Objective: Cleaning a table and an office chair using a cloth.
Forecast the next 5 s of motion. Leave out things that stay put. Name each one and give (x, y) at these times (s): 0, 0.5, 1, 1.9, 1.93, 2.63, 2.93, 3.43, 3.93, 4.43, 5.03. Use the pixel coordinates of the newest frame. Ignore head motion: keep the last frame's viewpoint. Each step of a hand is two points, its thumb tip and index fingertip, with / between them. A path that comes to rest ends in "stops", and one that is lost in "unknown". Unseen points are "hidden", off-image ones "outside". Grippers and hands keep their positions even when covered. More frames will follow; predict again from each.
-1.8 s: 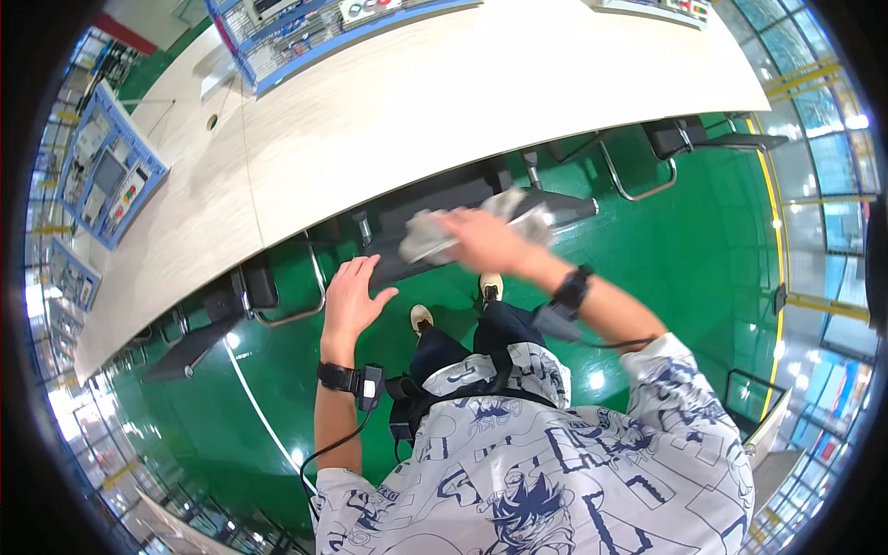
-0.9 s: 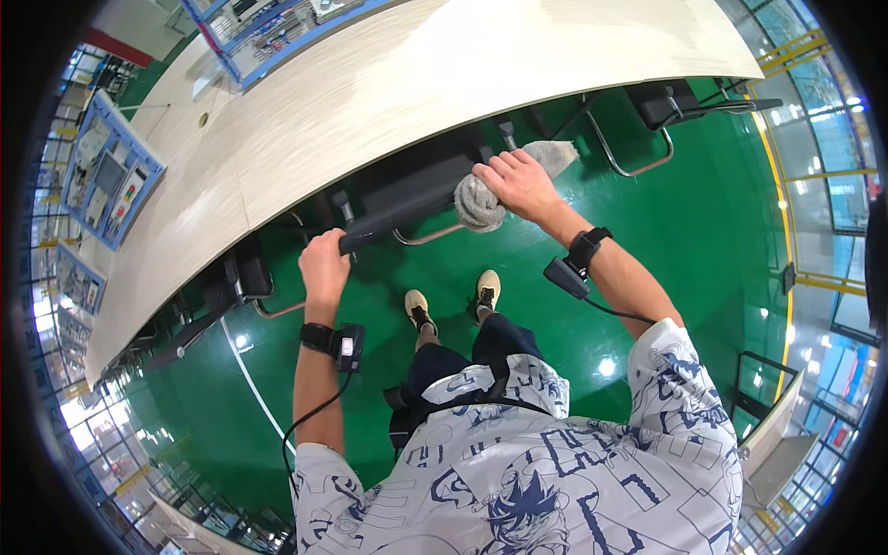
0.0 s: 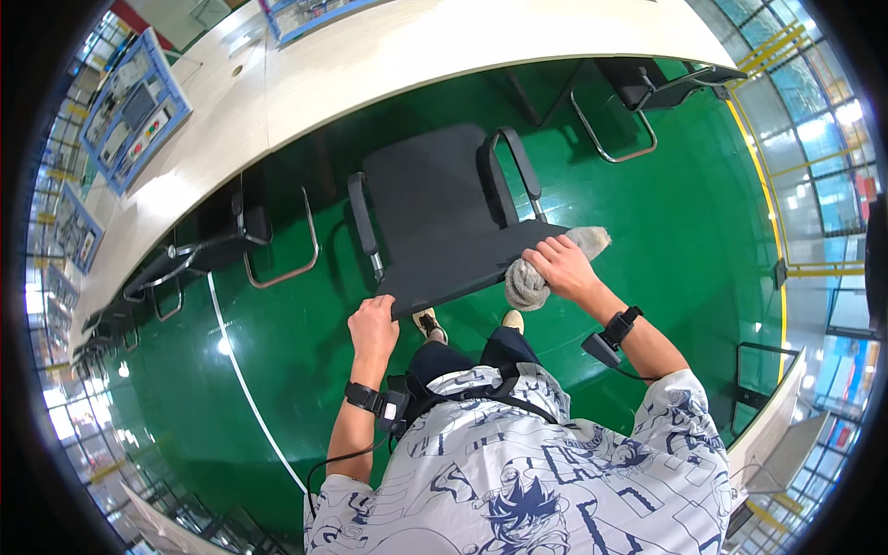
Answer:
grey cleaning cloth: (536, 276) (540, 306) (418, 336) (421, 317) (419, 310) (469, 347) (413, 298) (521, 314) (417, 294) (496, 295) (443, 278)
black mesh-back office chair: (447, 225) (447, 281) (442, 283) (449, 281) (450, 277) (458, 274) (457, 278) (451, 284) (450, 278) (449, 270) (442, 277)
left hand: (391, 317)/(390, 299) (400, 363)/(378, 345) (435, 357)/(445, 348) (512, 314)/(495, 324) (512, 312)/(496, 323) (515, 348)/(511, 349) (517, 334)/(511, 335) (518, 341)/(506, 346) (539, 355)/(529, 359) (525, 355)/(515, 356) (539, 340)/(518, 344)
right hand: (540, 262)/(529, 250) (540, 318)/(527, 274) (409, 340)/(393, 315) (429, 315)/(406, 300) (420, 314)/(399, 298) (485, 353)/(444, 339) (417, 301)/(399, 284) (541, 317)/(499, 309) (420, 295)/(411, 280) (509, 303)/(482, 287) (443, 280)/(435, 266)

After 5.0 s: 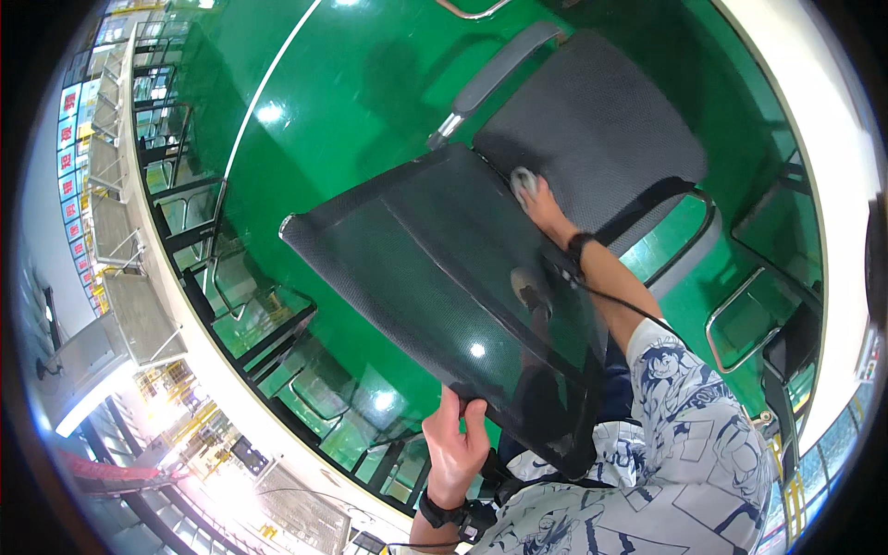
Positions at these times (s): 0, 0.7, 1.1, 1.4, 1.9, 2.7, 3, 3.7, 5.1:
grey cleaning cloth: (523, 183) (401, 191) (524, 207) (558, 347) (315, 181) (545, 378) (388, 300) (532, 385) (586, 295)
black mesh-back office chair: (524, 208) (513, 234) (533, 235) (539, 239) (505, 237) (536, 245) (537, 232) (541, 227) (554, 210)
left hand: (478, 397)/(464, 367) (472, 374)/(466, 370) (466, 381)/(462, 355) (459, 367)/(459, 363) (463, 364)/(463, 342) (465, 347)/(468, 333) (490, 338)/(491, 311) (424, 297)/(462, 282) (437, 269)/(411, 260)
right hand: (520, 185)/(535, 167) (413, 208)/(421, 158) (522, 215)/(538, 183) (558, 369)/(569, 328) (320, 203)/(323, 141) (542, 396)/(549, 354) (383, 308)/(349, 282) (547, 394)/(515, 384) (586, 294)/(608, 284)

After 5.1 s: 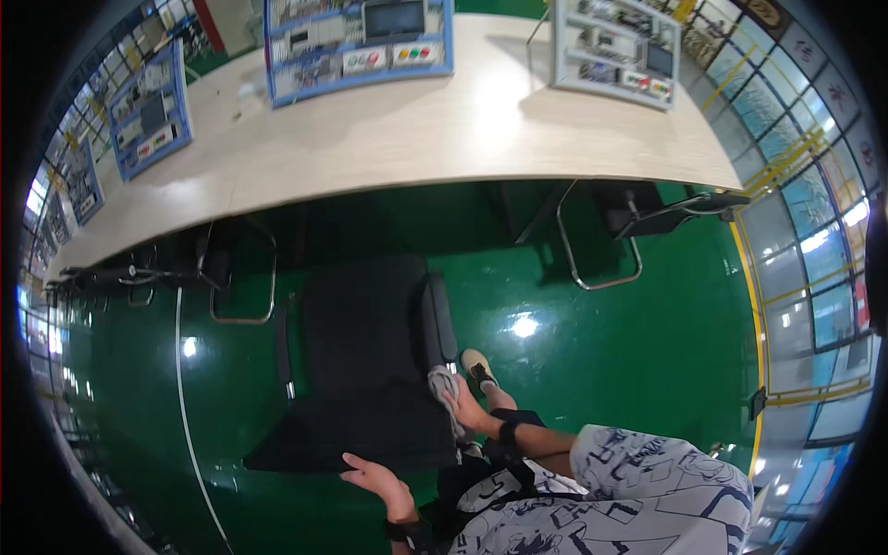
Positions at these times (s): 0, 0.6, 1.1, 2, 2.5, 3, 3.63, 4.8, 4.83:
grey cleaning cloth: (444, 390) (436, 369) (439, 341) (438, 277) (446, 358) (438, 375) (460, 374) (346, 381) (346, 381)
black mesh-back office chair: (364, 377) (368, 383) (370, 382) (365, 391) (374, 382) (381, 380) (381, 374) (326, 403) (325, 405)
left hand: (341, 454)/(338, 466) (332, 503)/(340, 523) (333, 503)/(340, 510) (313, 519)/(325, 541) (320, 499)/(326, 511) (333, 494)/(340, 496) (325, 483)/(334, 483) (362, 472)/(366, 454) (352, 474)/(357, 457)
right hand: (440, 390)/(449, 370) (434, 359)/(445, 357) (431, 360)/(417, 340) (438, 273)/(434, 276) (452, 357)/(443, 352) (450, 386)/(433, 373) (455, 377)/(449, 370) (345, 384)/(339, 368) (348, 387)/(342, 370)

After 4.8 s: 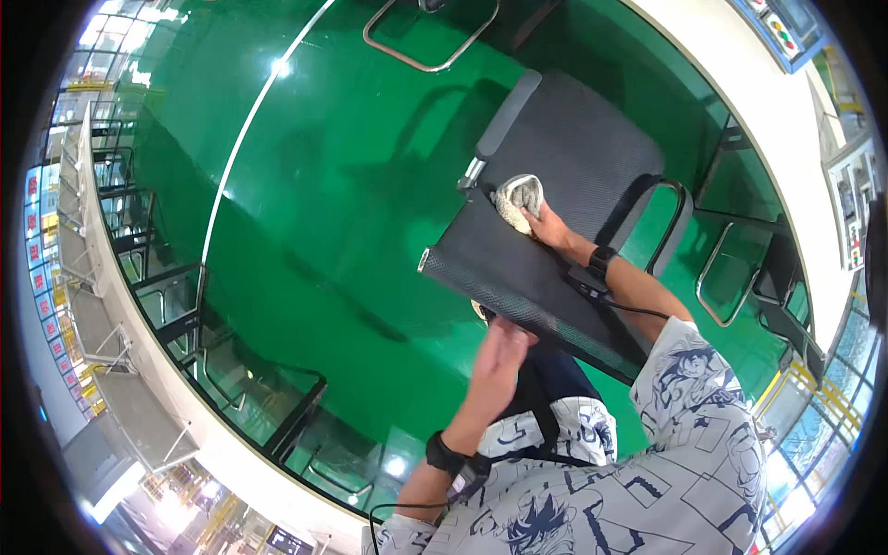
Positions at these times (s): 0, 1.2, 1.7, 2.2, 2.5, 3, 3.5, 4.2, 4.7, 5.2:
grey cleaning cloth: (519, 201) (472, 231) (473, 218) (460, 212) (463, 224) (465, 239) (498, 220) (445, 207) (571, 271) (479, 238)
black mesh-back office chair: (547, 229) (529, 211) (525, 213) (533, 225) (539, 229) (536, 227) (539, 224) (526, 210) (555, 234) (574, 240)
left hand: (519, 333)/(526, 311) (551, 283)/(553, 268) (548, 353)/(550, 351) (526, 319)/(526, 301) (522, 306)/(525, 292) (500, 324)/(492, 301) (423, 299)/(426, 273) (429, 302)/(426, 268) (413, 264)/(417, 252) (409, 235)/(423, 229)
right hand: (518, 209)/(520, 186) (465, 237)/(457, 223) (470, 216)/(457, 206) (485, 228)/(455, 212) (526, 257)/(498, 231) (483, 232)/(468, 212) (504, 214)/(501, 206) (444, 206)/(449, 195) (570, 279)/(568, 275) (474, 282)/(474, 251)

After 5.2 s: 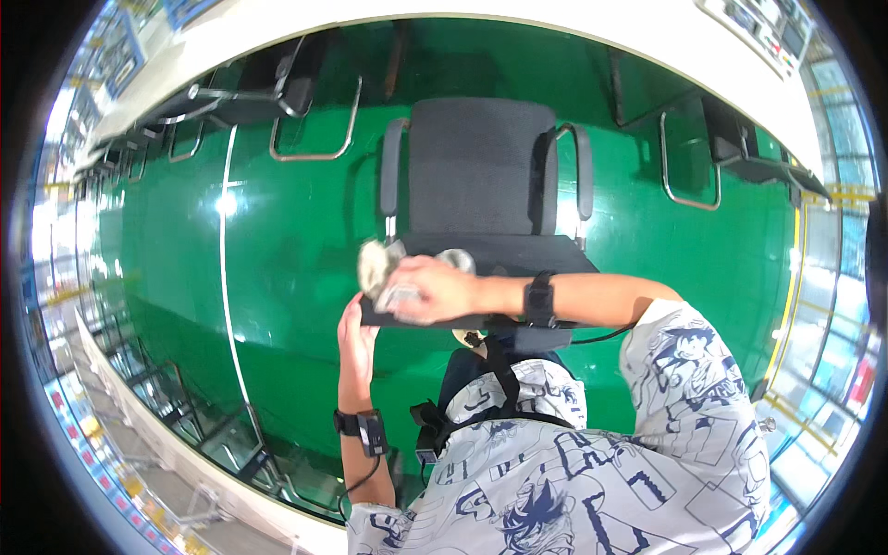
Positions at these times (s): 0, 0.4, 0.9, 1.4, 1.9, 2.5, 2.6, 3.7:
grey cleaning cloth: (393, 275) (481, 294) (538, 284) (492, 260) (574, 263) (514, 249) (508, 255) (523, 229)
black mesh-back office chair: (483, 229) (483, 228) (529, 249) (523, 249) (508, 259) (503, 255) (502, 258) (502, 182)
left hand: (353, 299)/(366, 287) (361, 295)/(365, 281) (410, 298)/(427, 268) (398, 280)/(406, 240) (413, 283)/(424, 253) (407, 276)/(415, 247) (407, 277)/(416, 248) (351, 293)/(347, 255)
right hand: (406, 308)/(396, 286) (493, 336)/(482, 328) (528, 269)/(538, 267) (462, 252)/(492, 259) (590, 290)/(594, 289) (523, 260)/(522, 244) (508, 261)/(511, 249) (532, 223)/(535, 228)

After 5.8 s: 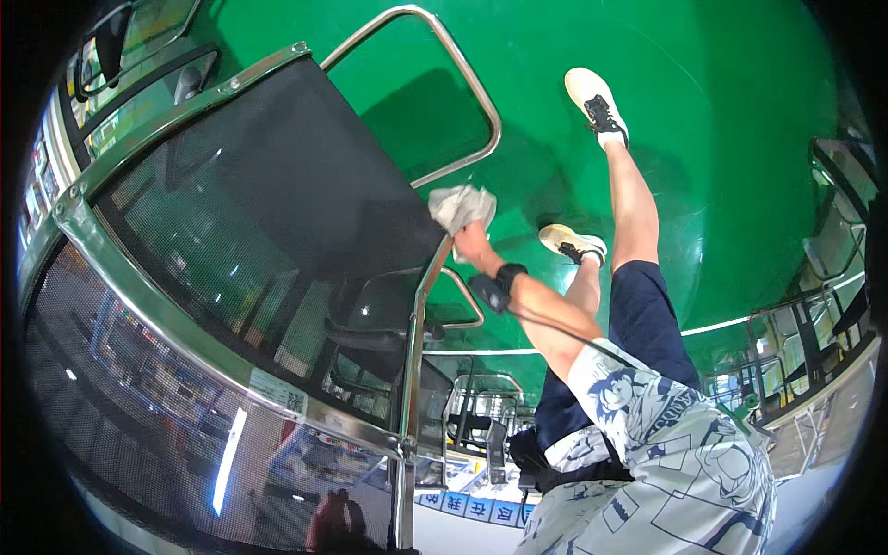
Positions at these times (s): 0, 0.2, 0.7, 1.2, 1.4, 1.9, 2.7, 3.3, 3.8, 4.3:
grey cleaning cloth: (461, 210) (440, 239) (456, 209) (440, 276) (437, 324) (400, 479) (323, 419) (169, 89) (233, 151) (212, 194)
black mesh-back office chair: (284, 264) (282, 274) (283, 265) (292, 342) (308, 368) (303, 399) (318, 402) (292, 328) (295, 270) (330, 229)
left hand: (351, 525)/(340, 490) (344, 528)/(335, 491) (320, 533)/(315, 494) (317, 508)/(314, 459) (320, 491)/(333, 441) (374, 463)/(385, 427) (395, 456)/(413, 429) (459, 436)/(480, 409) (488, 444)/(499, 422) (513, 467)/(514, 447)
right hand: (445, 215)/(441, 204) (433, 261)/(435, 234) (449, 223)/(442, 212) (423, 311)/(411, 285) (423, 338)/(417, 313) (428, 475)/(406, 483) (293, 417)/(280, 395) (176, 99)/(190, 114) (237, 129)/(231, 158) (191, 172)/(184, 189)

